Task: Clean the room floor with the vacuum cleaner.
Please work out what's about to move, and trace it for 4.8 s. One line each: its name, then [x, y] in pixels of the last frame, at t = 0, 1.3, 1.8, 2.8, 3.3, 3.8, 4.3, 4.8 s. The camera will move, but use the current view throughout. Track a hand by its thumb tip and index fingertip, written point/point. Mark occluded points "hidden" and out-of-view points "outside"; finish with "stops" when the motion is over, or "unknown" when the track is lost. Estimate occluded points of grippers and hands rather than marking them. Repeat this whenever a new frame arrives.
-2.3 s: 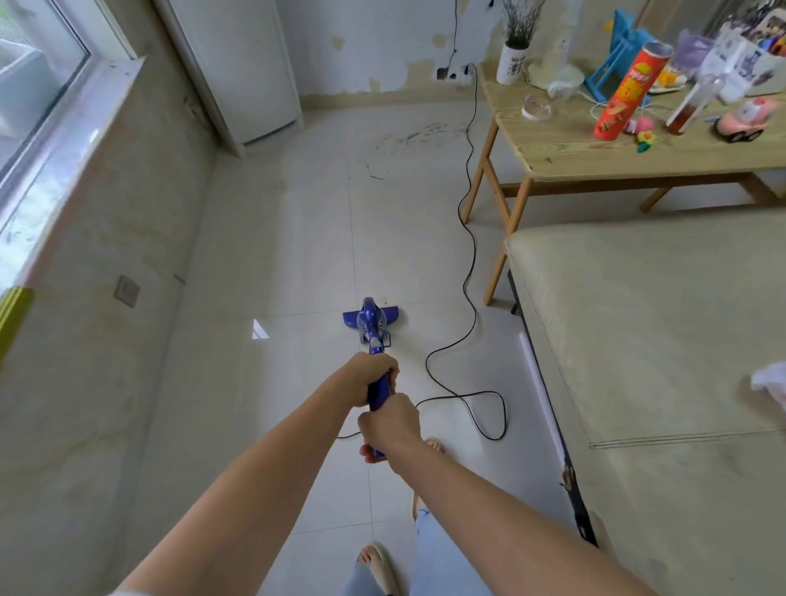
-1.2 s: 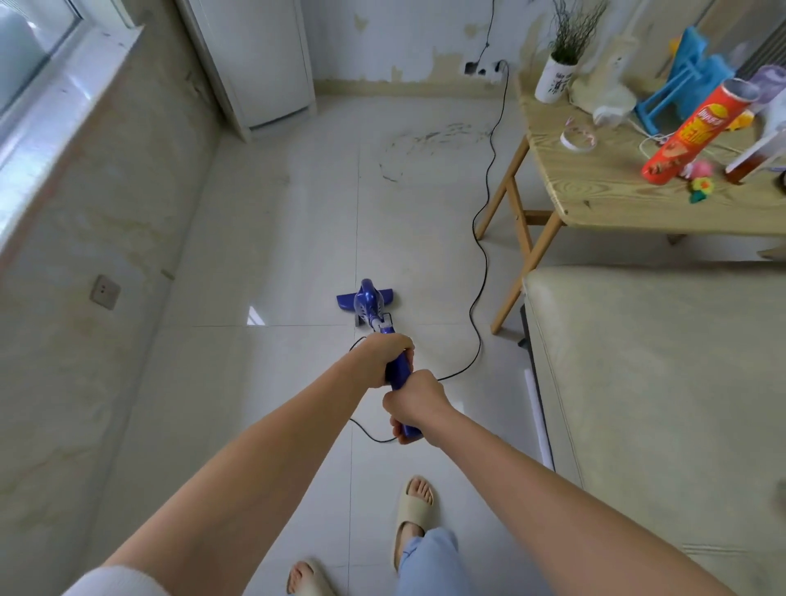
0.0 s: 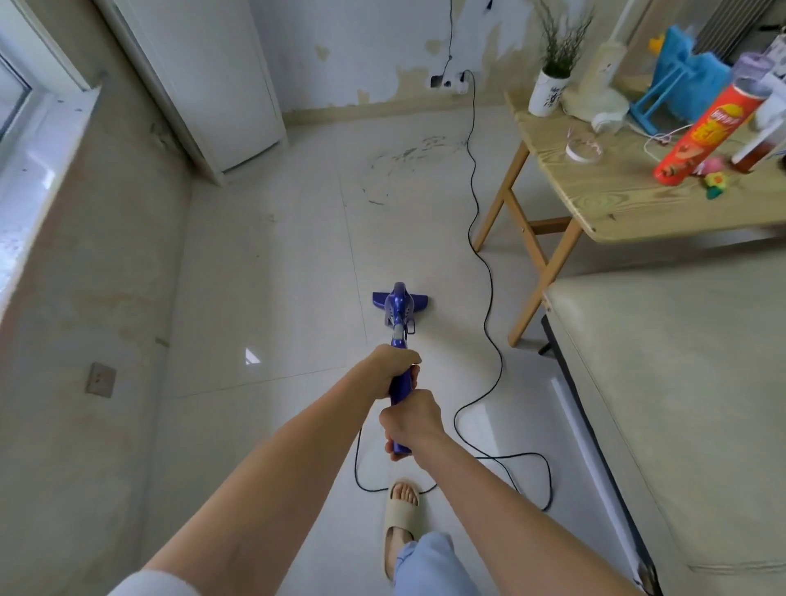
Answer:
blue corded stick vacuum cleaner: [399, 324] [307, 227] [353, 182] [340, 177] [291, 209] [261, 175] [296, 141] [301, 140]
left hand: [417, 366]/[414, 367] [333, 265]/[335, 265] [365, 216]/[364, 212] [355, 208]/[352, 209] [306, 221]/[296, 210] [306, 186]/[293, 181] [317, 169]/[314, 167] [319, 171]/[315, 165]
right hand: [394, 421]/[392, 411] [295, 282]/[295, 281] [336, 235]/[338, 230] [322, 224]/[321, 222] [273, 232]/[268, 228] [277, 219]/[274, 212] [302, 191]/[299, 190] [302, 190]/[303, 192]

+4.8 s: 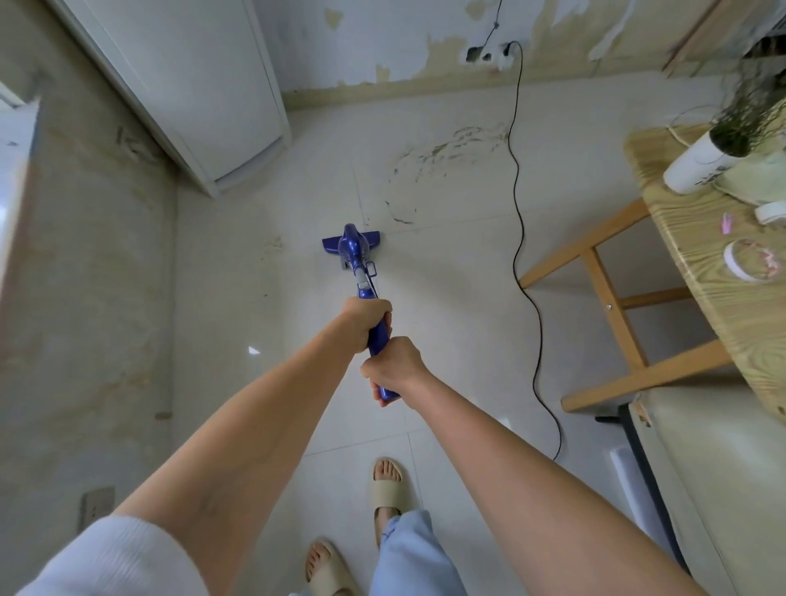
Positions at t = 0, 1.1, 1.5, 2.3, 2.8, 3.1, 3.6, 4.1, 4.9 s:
blue corded stick vacuum cleaner: [362, 275] [241, 545] [199, 425] [237, 236] [224, 264] [194, 336] [109, 551] [107, 393] [136, 238]
left hand: [388, 317]/[386, 316] [283, 498]/[254, 524] [277, 436]/[269, 441] [269, 277]/[269, 275] [267, 297]/[259, 303] [236, 359]/[226, 369] [172, 503]/[142, 522] [174, 410]/[161, 419] [182, 272]/[177, 272]
right hand: [374, 373]/[371, 366] outside [247, 540]/[244, 521] [264, 327]/[257, 327] [243, 360]/[239, 357] [199, 436]/[196, 426] outside [139, 510]/[142, 499] [189, 319]/[187, 319]

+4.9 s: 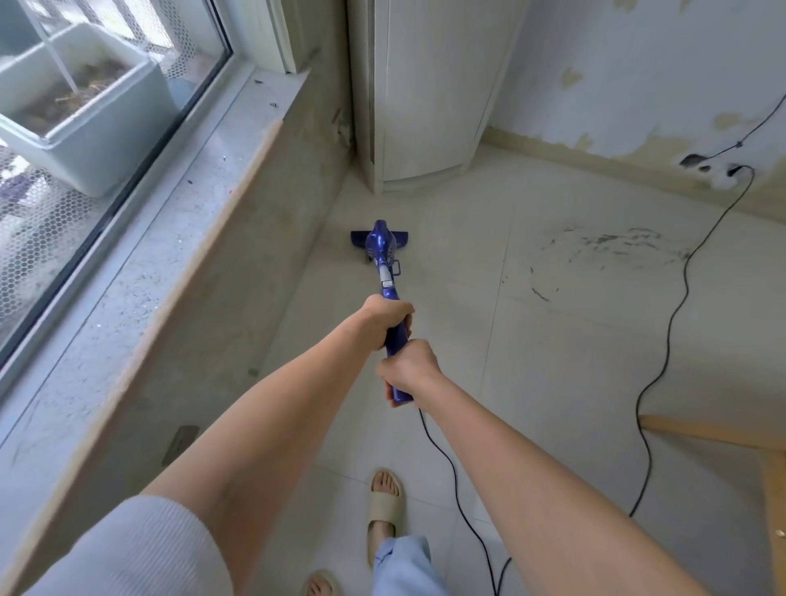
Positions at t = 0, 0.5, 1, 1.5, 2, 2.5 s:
blue corded stick vacuum cleaner: [386, 270] [356, 328] outside [230, 552] [276, 302] [308, 251]
left hand: [406, 318]/[407, 320] [389, 366]/[390, 366] [336, 522]/[327, 547] [270, 516]/[257, 543] [293, 346]/[291, 352] [325, 295]/[326, 296]
right hand: [397, 372]/[390, 365] [379, 436]/[371, 425] outside outside [264, 409]/[256, 397] [315, 347]/[304, 339]

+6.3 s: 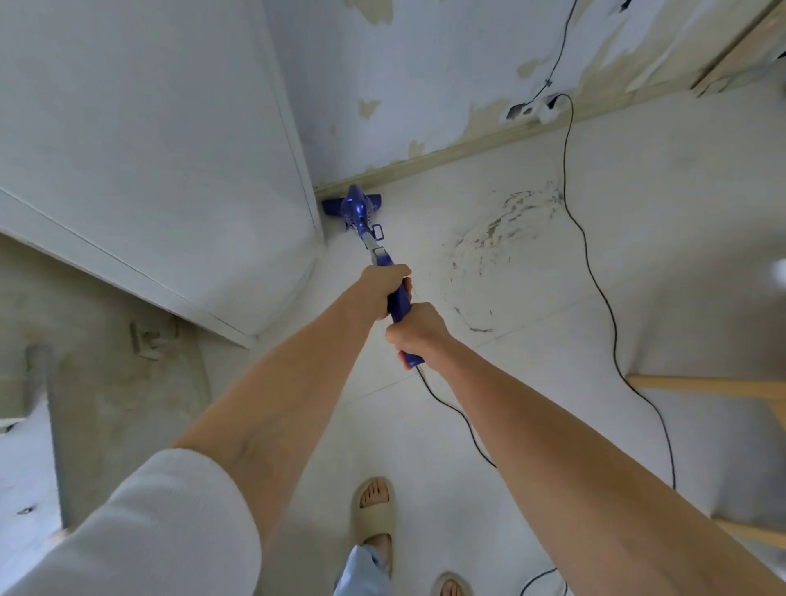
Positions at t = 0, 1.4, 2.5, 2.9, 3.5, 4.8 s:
blue corded stick vacuum cleaner: [372, 242] outside [385, 419] [461, 518] outside outside
left hand: [410, 276]/[406, 282] outside [454, 412]/[458, 415] [527, 482]/[516, 465] [593, 531]/[606, 558] [612, 585]/[614, 587]
right hand: [398, 337]/[397, 328] outside [519, 503]/[507, 484] [603, 590]/[598, 590] outside outside

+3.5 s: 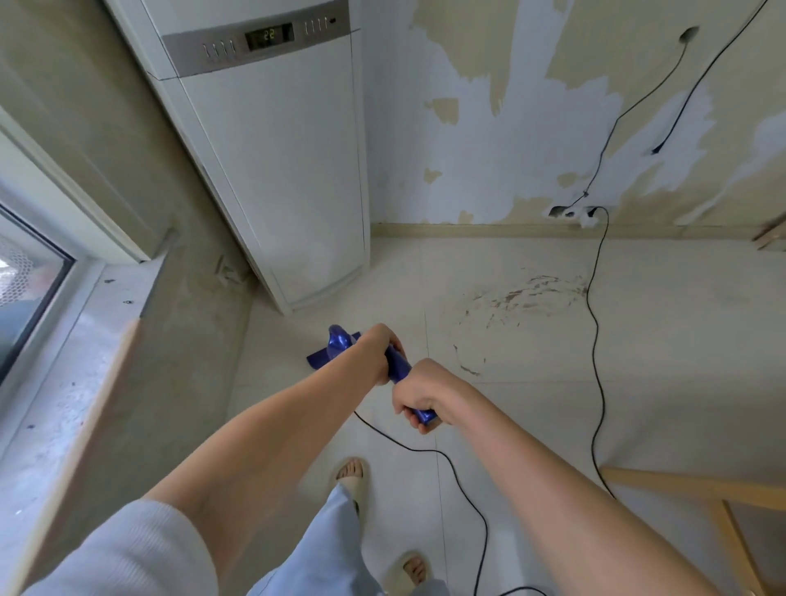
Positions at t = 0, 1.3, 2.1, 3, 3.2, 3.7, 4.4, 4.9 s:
blue corded stick vacuum cleaner: [345, 345] [371, 390] [350, 293] [339, 261] [340, 247] [356, 301] [371, 457] [379, 475]
left hand: [393, 349]/[387, 348] [395, 389]/[391, 379] [378, 322]/[369, 315] [342, 296]/[334, 285] [340, 278]/[333, 268] [369, 336]/[363, 326] [366, 482]/[360, 477] [381, 499]/[381, 497]
right hand: [408, 409]/[403, 402] [372, 451]/[369, 440] [359, 367]/[362, 357] [300, 322]/[300, 311] [295, 302]/[297, 292] [334, 380]/[335, 372] [327, 582]/[323, 549] outside/[353, 571]

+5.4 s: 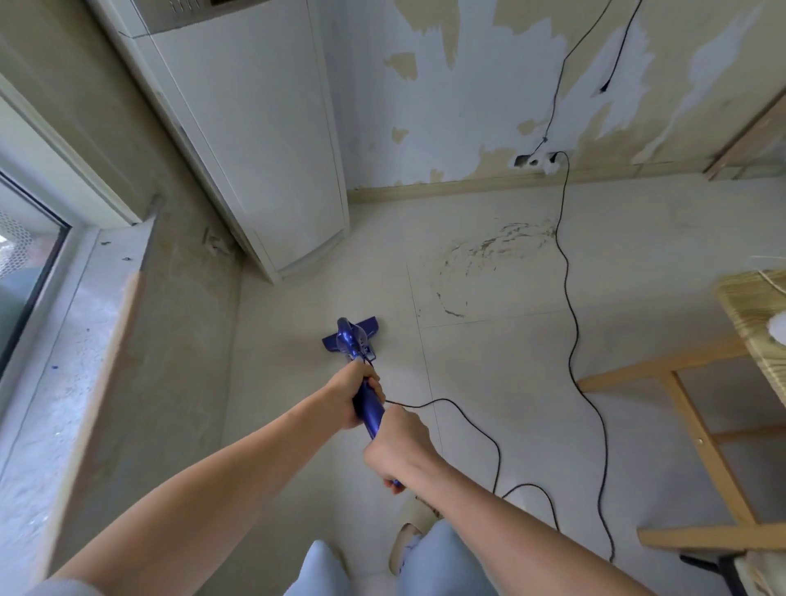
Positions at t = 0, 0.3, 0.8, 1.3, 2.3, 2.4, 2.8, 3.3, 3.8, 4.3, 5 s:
blue corded stick vacuum cleaner: [359, 353] [311, 426] [293, 423] [301, 395] [337, 190] [329, 171] [318, 134] [341, 142] [339, 172] [313, 254] [338, 276]
left hand: [377, 383]/[371, 379] [332, 460]/[321, 457] [317, 458]/[311, 454] [319, 429]/[311, 422] [349, 224]/[344, 213] [337, 205]/[333, 193] [323, 164]/[317, 152] [356, 174]/[352, 166] [361, 203]/[359, 194] [352, 286]/[346, 277] [342, 307]/[336, 303]
right hand: [384, 451]/[379, 430] [309, 561]/[309, 536] [272, 544]/[280, 520] [273, 510]/[279, 489] [321, 247]/[321, 236] [304, 221]/[305, 210] [289, 175]/[291, 166] [335, 194]/[336, 188] [344, 224]/[347, 222] [331, 318]/[334, 314] [269, 322]/[274, 311]

